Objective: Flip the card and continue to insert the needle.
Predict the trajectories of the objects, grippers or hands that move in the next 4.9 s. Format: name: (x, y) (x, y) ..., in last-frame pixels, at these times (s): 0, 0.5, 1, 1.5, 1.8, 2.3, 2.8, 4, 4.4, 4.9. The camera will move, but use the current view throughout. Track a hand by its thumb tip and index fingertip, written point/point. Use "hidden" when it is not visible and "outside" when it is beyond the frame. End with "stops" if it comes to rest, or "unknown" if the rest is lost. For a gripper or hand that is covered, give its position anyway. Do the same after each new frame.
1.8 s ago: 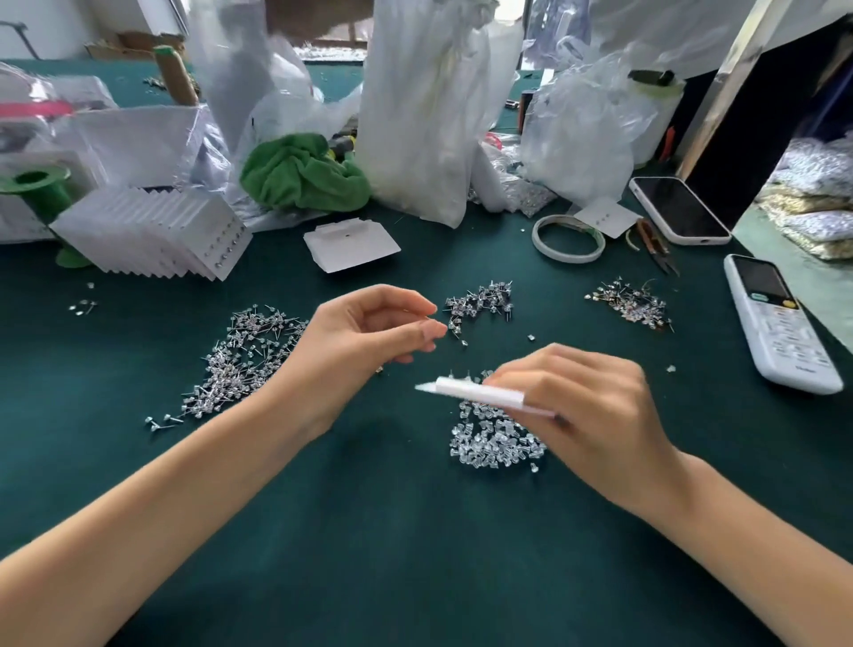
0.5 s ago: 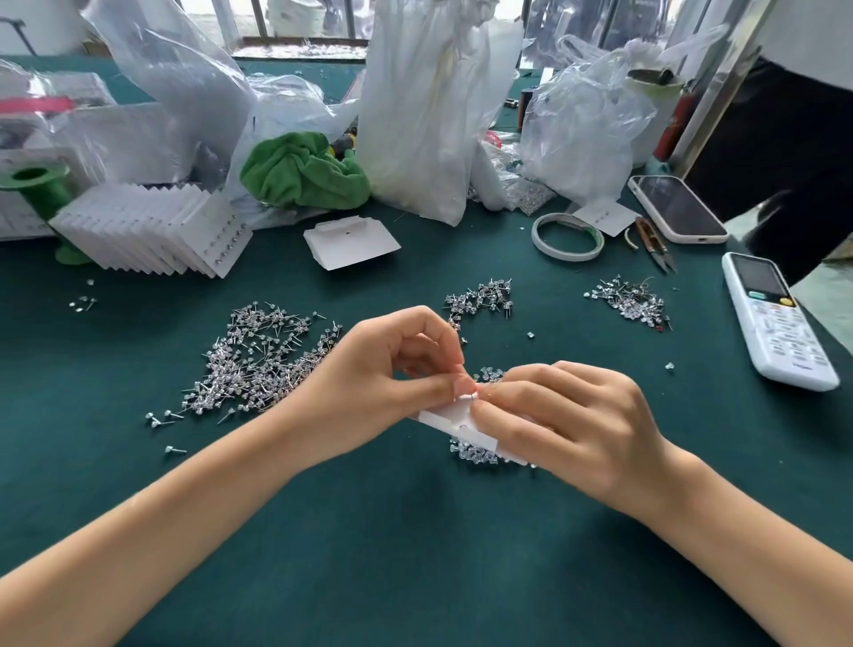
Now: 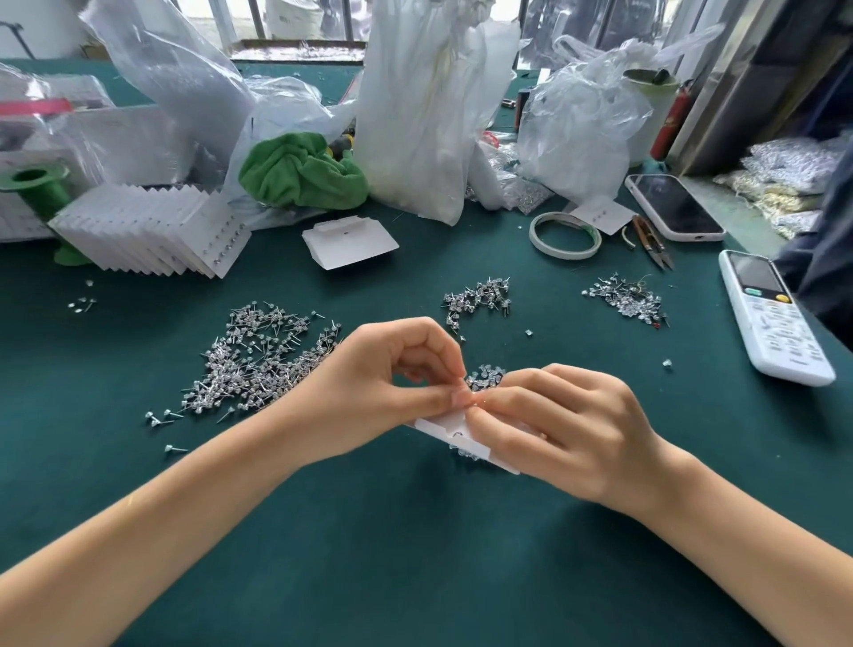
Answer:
white earring display card: (467, 435) (462, 427) (462, 427) (467, 430) (468, 430) (468, 436) (465, 429) (542, 315) (535, 322) (530, 325)
left hand: (474, 399)/(464, 383) (469, 389)/(461, 371) (471, 395)/(463, 375) (474, 397)/(462, 383) (473, 398)/(464, 386) (470, 406)/(467, 389) (466, 394)/(470, 377) (444, 384)/(453, 377) (459, 374)/(470, 372) (450, 368)/(451, 364)
right hand: (480, 402)/(481, 405) (482, 398)/(479, 399) (480, 400)/(478, 401) (483, 396)/(482, 404) (485, 394)/(475, 400) (482, 399)/(472, 407) (479, 391)/(475, 404) (532, 304)/(545, 302) (525, 314)/(537, 307) (521, 316)/(527, 307)

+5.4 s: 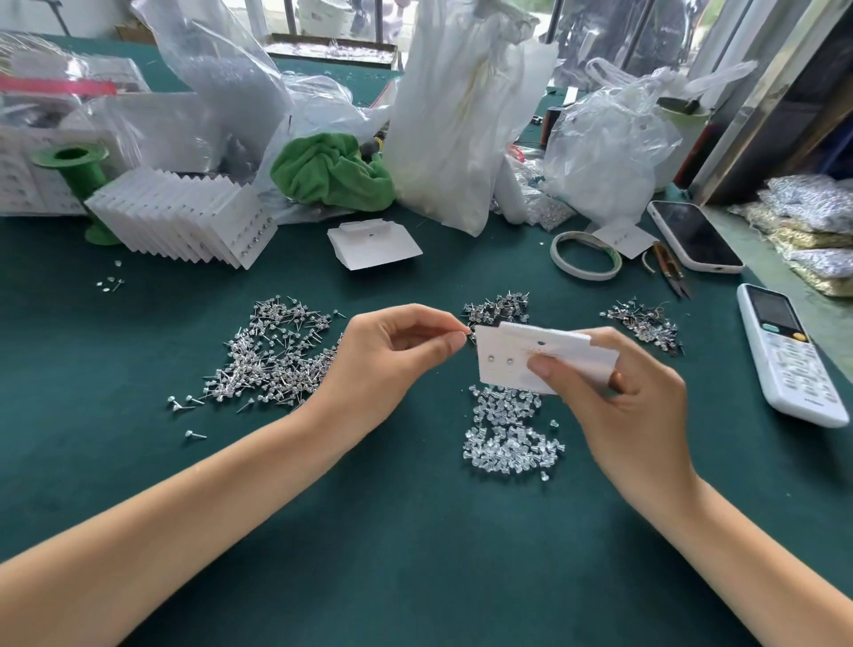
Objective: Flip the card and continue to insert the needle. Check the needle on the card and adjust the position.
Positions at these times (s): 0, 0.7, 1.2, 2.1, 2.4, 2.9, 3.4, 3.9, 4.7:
white earring display card: (542, 359) (475, 445) (461, 453) (492, 446) (494, 431) (477, 421) (472, 427) stops
left hand: (464, 344)/(470, 334) (492, 418)/(506, 402) (485, 430)/(494, 413) (502, 428)/(508, 411) (501, 407)/(511, 395) (491, 397)/(503, 382) (481, 400)/(493, 387) (481, 396)/(494, 381) (471, 399)/(489, 385)
right hand: (528, 357)/(539, 363) (496, 406)/(492, 422) (488, 420)/(473, 427) (521, 400)/(536, 445) (519, 395)/(531, 427) (499, 401)/(507, 406) (499, 400)/(511, 423) (499, 401)/(510, 425) (507, 386)/(505, 422)

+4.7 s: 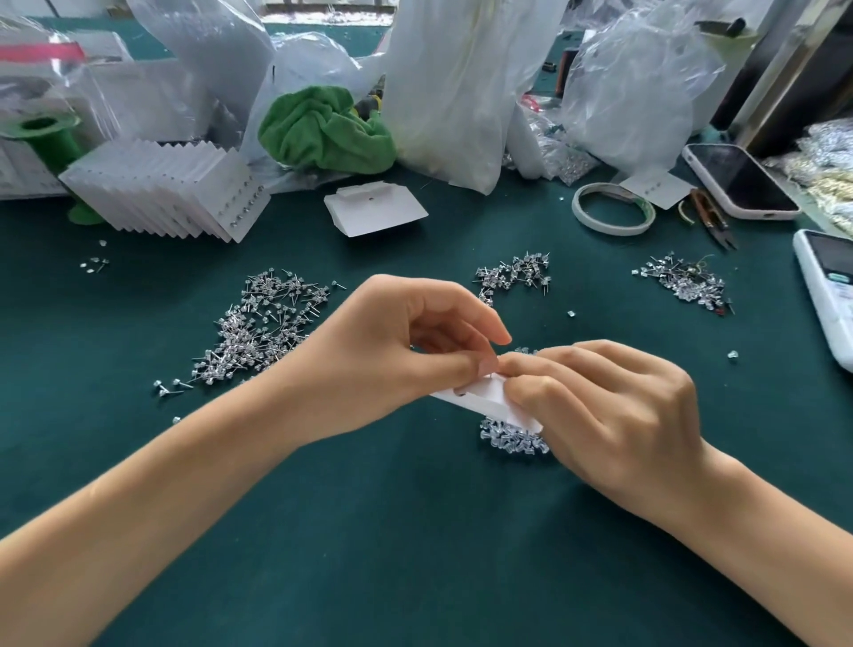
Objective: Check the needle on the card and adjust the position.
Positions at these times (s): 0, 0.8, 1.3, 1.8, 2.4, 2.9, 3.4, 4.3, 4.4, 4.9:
white earring display card: (486, 398) (481, 408) (509, 309) (317, 250) (297, 271) (314, 297) (325, 310) stops
silver stud earring: hidden hidden hidden hidden (362, 321) (380, 272) (365, 297) (368, 302) (367, 302) (355, 308)
left hand: (486, 372)/(507, 354) (493, 385)/(516, 354) (472, 258)/(482, 218) (333, 306)/(322, 218) (316, 313)/(284, 224) (330, 337)/(310, 253) (347, 350)/(336, 260) (352, 359)/(339, 265) stops
right hand: (528, 354)/(528, 396) (506, 363)/(519, 397) (505, 315)/(533, 316) (376, 240)/(387, 264) (359, 318)/(366, 318) (393, 278)/(382, 277) (382, 304)/(365, 301) (382, 304)/(373, 301) (382, 303)/(376, 301) (367, 312)/(358, 308)

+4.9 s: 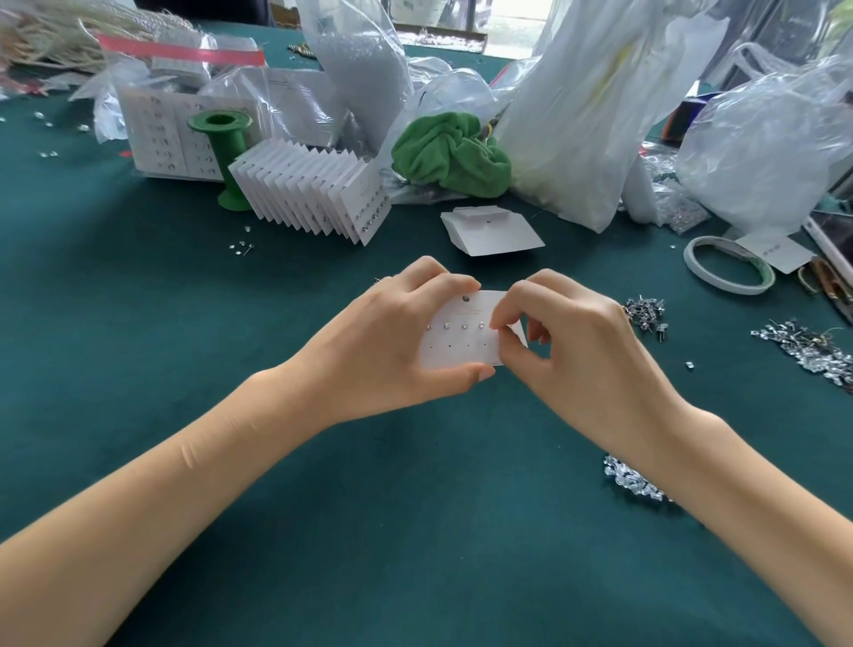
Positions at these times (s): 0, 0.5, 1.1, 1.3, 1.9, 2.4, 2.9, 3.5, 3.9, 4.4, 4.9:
white earring display card: (467, 330) (442, 301) (436, 296) (440, 302) (467, 328) (473, 329) (488, 330) (626, 372) (742, 338) (724, 343) (725, 355)
silver stud earring: (494, 327) (464, 296) (456, 289) (459, 297) (493, 327) (498, 328) (517, 328) hidden hidden hidden hidden
silver stud earring: hidden hidden (486, 343) (510, 328) (518, 306) (518, 319) (535, 325) hidden hidden hidden hidden
left hand: (493, 373)/(480, 284) (469, 335)/(441, 253) (457, 330)/(429, 250) (463, 339)/(437, 258) (487, 373)/(479, 285) (490, 372)/(482, 290) (511, 376)/(502, 290) (637, 427)/(643, 327) (600, 373)/(598, 372) (615, 400)/(621, 397) (604, 390)/(611, 382)
right hand: (504, 333)/(499, 328) (513, 309)/(520, 315) (491, 341)/(492, 347) (519, 330)/(513, 332) (518, 310)/(519, 311) (522, 323)/(518, 326) (563, 300)/(554, 309) (686, 372)/(631, 362) (784, 360)/(771, 346) (769, 362)/(754, 344) (763, 369)/(763, 363)

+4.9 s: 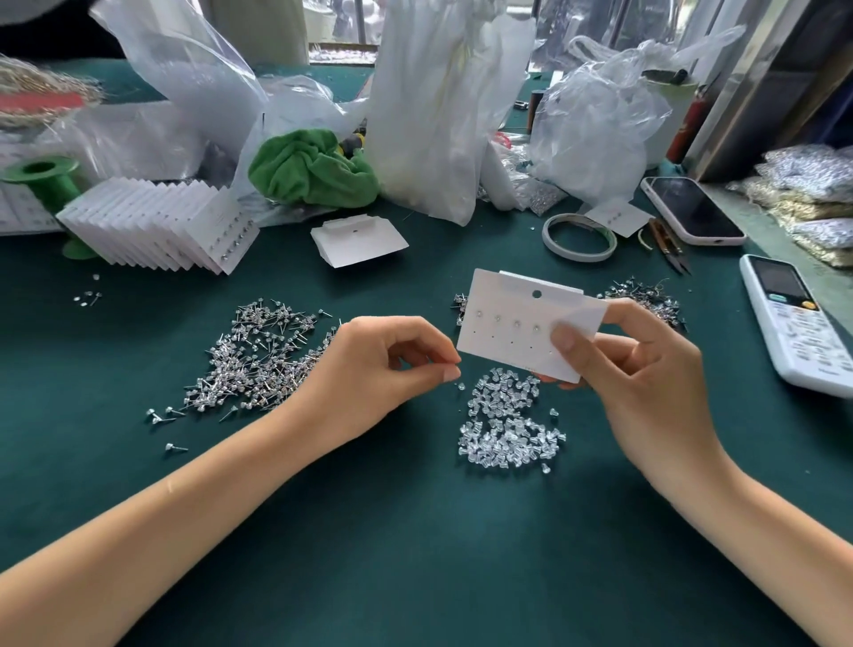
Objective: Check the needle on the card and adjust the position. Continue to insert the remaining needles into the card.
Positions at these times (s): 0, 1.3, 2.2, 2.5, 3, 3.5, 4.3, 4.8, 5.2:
white earring display card: (529, 324) (444, 452) (446, 456) (446, 454) (447, 462) (456, 460) (440, 449) (440, 447) (448, 458)
clear earring back: hidden hidden hidden hidden hidden hidden (460, 386) (474, 358) hidden
left hand: (454, 375)/(456, 366) (463, 426)/(492, 410) (447, 428)/(497, 408) (464, 422)/(494, 406) (471, 430)/(494, 407) (471, 438)/(493, 417) (448, 387)/(460, 378) (472, 364)/(474, 362) (503, 424)/(506, 430)
right hand: (559, 331)/(558, 326) (490, 419)/(481, 429) (487, 425)/(478, 434) (488, 430)/(469, 429) (491, 425)/(467, 424) (488, 427)/(476, 442) (490, 429)/(473, 435) (495, 425)/(475, 433) (496, 420)/(469, 433)

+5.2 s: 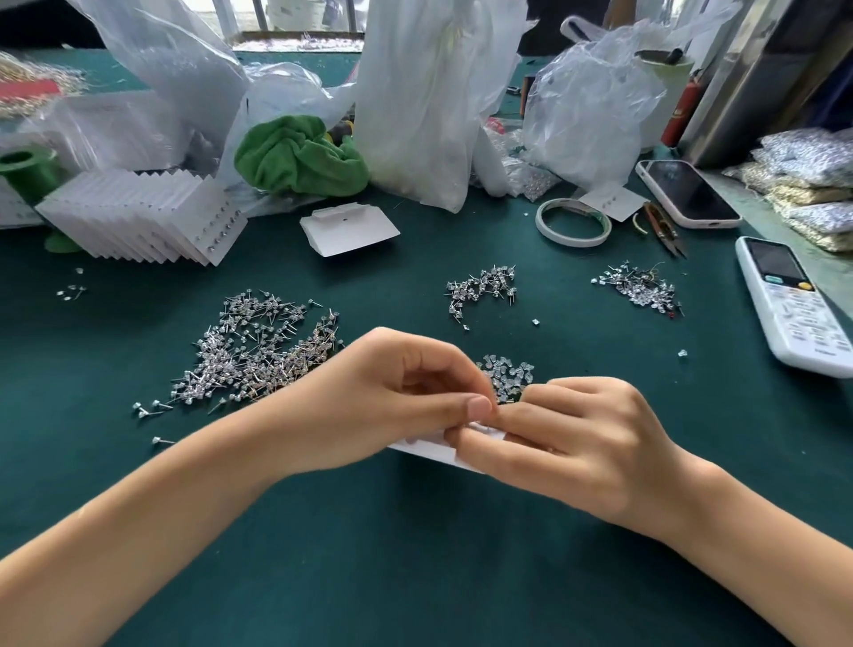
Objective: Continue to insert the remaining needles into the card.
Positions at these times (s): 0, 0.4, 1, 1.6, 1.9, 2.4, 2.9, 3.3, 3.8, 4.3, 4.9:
white earring display card: (440, 446) (438, 447) (439, 450) (439, 436) (447, 435) (450, 440) (448, 444) (446, 441) (448, 450) (444, 452) (477, 351)
left hand: (495, 409)/(498, 416) (500, 411)/(504, 417) (494, 420)/(500, 428) (488, 418)/(496, 423) (499, 415)/(501, 423) (499, 424)/(507, 427) (500, 430)/(507, 427) (494, 420)/(494, 425) (492, 429)/(491, 430) (490, 433)/(491, 437) (493, 405)/(469, 284)
right hand: (489, 407)/(462, 420) (489, 410)/(462, 424) (486, 413)/(464, 425) (485, 408)/(484, 405) (484, 402)/(499, 411) (489, 404)/(517, 419) (491, 400)/(524, 424) (484, 402)/(520, 430) (488, 403)/(521, 432) (492, 403)/(517, 434) (519, 345)/(543, 350)

